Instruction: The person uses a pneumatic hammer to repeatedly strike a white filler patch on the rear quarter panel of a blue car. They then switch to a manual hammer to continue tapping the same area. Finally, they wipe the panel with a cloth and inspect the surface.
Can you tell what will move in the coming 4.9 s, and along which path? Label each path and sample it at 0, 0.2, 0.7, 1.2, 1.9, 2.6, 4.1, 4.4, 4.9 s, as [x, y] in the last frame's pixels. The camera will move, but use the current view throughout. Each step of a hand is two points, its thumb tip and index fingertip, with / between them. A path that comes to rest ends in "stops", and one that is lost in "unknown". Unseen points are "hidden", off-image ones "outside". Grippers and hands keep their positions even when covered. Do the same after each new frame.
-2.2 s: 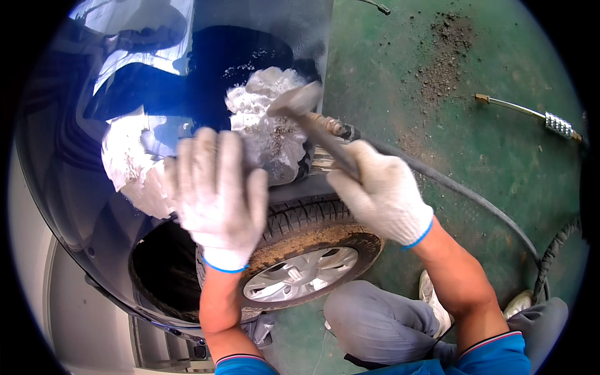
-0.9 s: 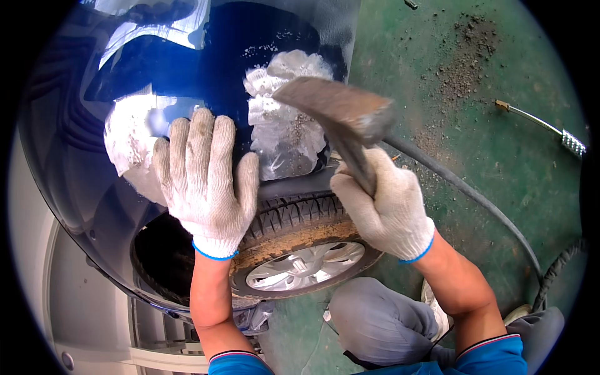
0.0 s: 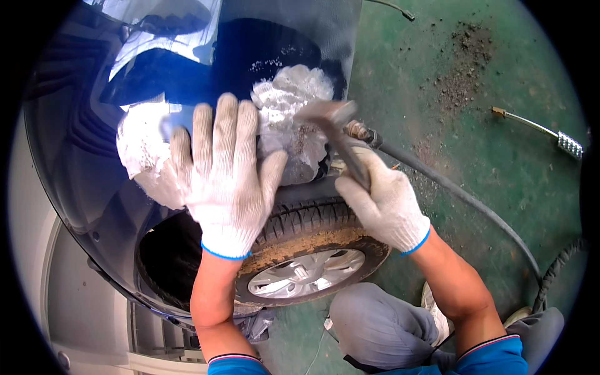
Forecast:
metal body hammer: [351, 159] [361, 147] [333, 150] [350, 143] [344, 151] [339, 142] [346, 125] [323, 135] [489, 100]
left hand: [272, 148]/[249, 104] [286, 136]/[268, 88] [283, 169]/[269, 128] [284, 170]/[268, 128] [285, 169]/[271, 130] [281, 168]/[270, 132] [285, 157]/[270, 117] [285, 158]/[268, 119] [287, 89]/[263, 32]
right hand: [343, 179]/[352, 168] [348, 169]/[354, 159] [325, 175]/[338, 159] [331, 169]/[341, 157] [329, 171]/[341, 161] [326, 165]/[340, 158] [325, 160]/[334, 152] [322, 163]/[327, 159] [460, 84]/[448, 92]

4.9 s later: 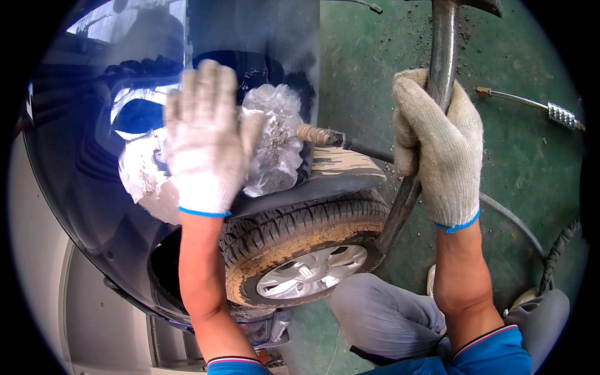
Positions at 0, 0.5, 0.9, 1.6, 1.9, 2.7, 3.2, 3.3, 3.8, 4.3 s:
metal body hammer: [441, 89] [381, 107] [329, 129] [302, 148] [308, 144] [323, 147] [418, 108] [423, 100] [412, 110] [444, 100]
left hand: [259, 111]/[228, 65] [290, 138]/[279, 92] [284, 158]/[271, 112] [283, 183]/[269, 138] [282, 184]/[269, 139] [278, 182]/[272, 148] [254, 113]/[206, 76] [282, 124]/[236, 80] [237, 93]/[185, 59] [279, 115]/[252, 69]
right hand: [403, 82]/[398, 90] [364, 114]/[363, 99] [319, 145]/[321, 134] [297, 173]/[305, 158] [298, 167]/[306, 152] [303, 163]/[318, 164] [384, 108]/[384, 116] [390, 104]/[388, 108] [380, 115]/[382, 119] [413, 98]/[408, 101]

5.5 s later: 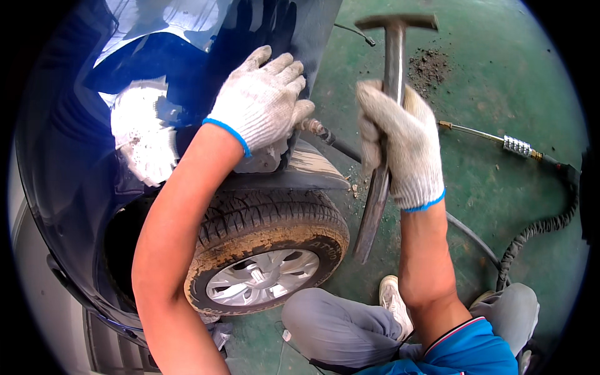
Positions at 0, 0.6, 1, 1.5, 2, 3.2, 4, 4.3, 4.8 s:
metal body hammer: [393, 98] [346, 137] [316, 127] [309, 125] [314, 136] [311, 112] [345, 122] [333, 133] [310, 159]
left hand: [308, 103]/[297, 76] [279, 112]/[265, 73] [274, 154]/[262, 110] [273, 163]/[265, 117] [272, 161]/[264, 118] [271, 145]/[265, 97] [243, 143]/[231, 97] [271, 135]/[261, 91] [281, 201]/[275, 158]
right hand: [367, 84]/[361, 96] [326, 139]/[325, 140] [301, 141]/[305, 133] [295, 139]/[302, 136] [295, 153]/[303, 153] [291, 135]/[302, 130] [327, 135]/[327, 138] [321, 146]/[320, 147] [307, 174]/[310, 173]

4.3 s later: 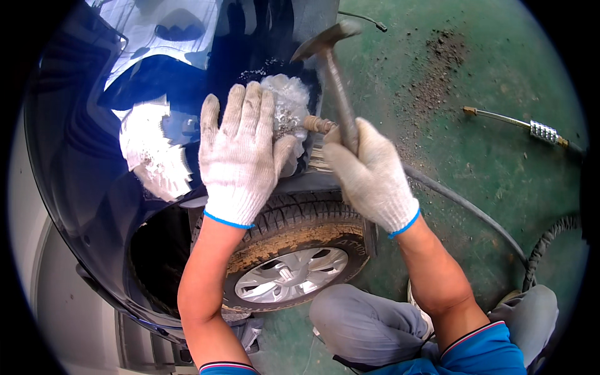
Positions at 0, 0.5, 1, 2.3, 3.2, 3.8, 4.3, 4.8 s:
metal body hammer: [348, 131] [326, 160] [341, 169] [381, 159] [353, 174] [366, 166] [442, 118] [489, 99]
left hand: [284, 137]/[267, 94] [301, 203]/[290, 160] [382, 281]/[377, 267] [261, 217]/[228, 191] [221, 177]/[179, 147] [254, 152]/[236, 104] [289, 40]/outside outside
right hand: [335, 146]/[335, 147] [324, 176]/[328, 174] [331, 185]/[335, 180] [363, 178]/[363, 173] [349, 186]/[345, 178] [349, 174]/[349, 167] [403, 120]/[397, 117] [452, 86]/[438, 80]

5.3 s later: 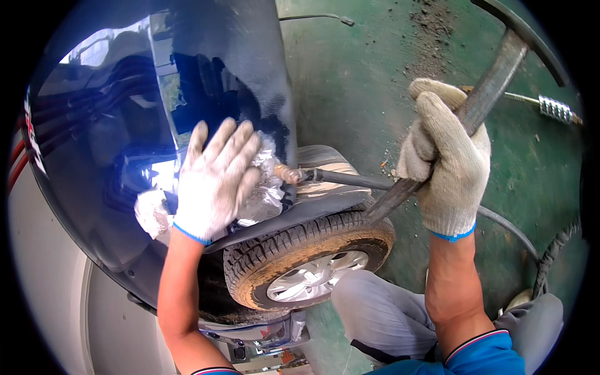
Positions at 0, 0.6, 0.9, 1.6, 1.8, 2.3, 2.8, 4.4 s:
metal body hammer: [473, 112] [459, 107] [425, 95] [337, 131] [361, 124] [353, 112] [360, 107] [364, 127]
left hand: [253, 169]/[256, 135] [245, 171]/[247, 140] [238, 171]/[234, 140] [241, 168]/[235, 141] [240, 169]/[234, 143] [240, 170]/[235, 145] [242, 169]/[239, 144] [276, 205]/[264, 180]
right hand: [427, 97]/[416, 91] [428, 85]/[412, 82] [408, 88]/[431, 74] [328, 133]/[326, 121] [350, 120]/[348, 117] [342, 109]/[340, 100] [345, 103]/[347, 105] [352, 157]/[353, 119]

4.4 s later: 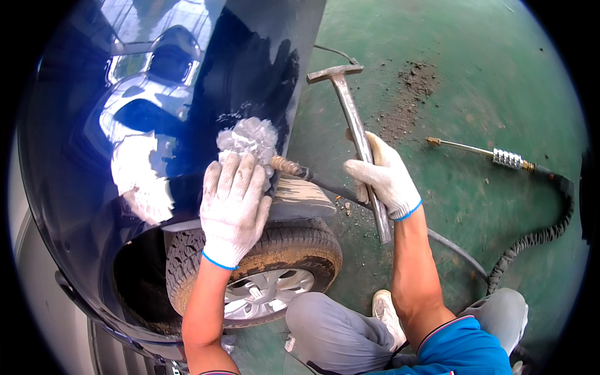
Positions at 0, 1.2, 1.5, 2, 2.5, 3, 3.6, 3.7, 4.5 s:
metal body hammer: [362, 145] [315, 174] [305, 179] [313, 177] [315, 174] [407, 168] [420, 322] [415, 324] [280, 194]
left hand: [262, 199]/[262, 169] [315, 254]/[314, 245] [335, 273]/[326, 274] [339, 284]/[335, 278] [345, 290]/[345, 280] [320, 289]/[323, 261] [253, 184]/[262, 137] [266, 196]/[270, 148] [259, 322]/[262, 314]
right hand: [350, 165]/[350, 139] [302, 184]/[305, 177] [293, 191]/[303, 181] [300, 190]/[306, 182] [303, 187]/[309, 180] [384, 161]/[388, 166] [392, 302]/[390, 305] [391, 300]/[392, 302] [256, 181]/[274, 201]

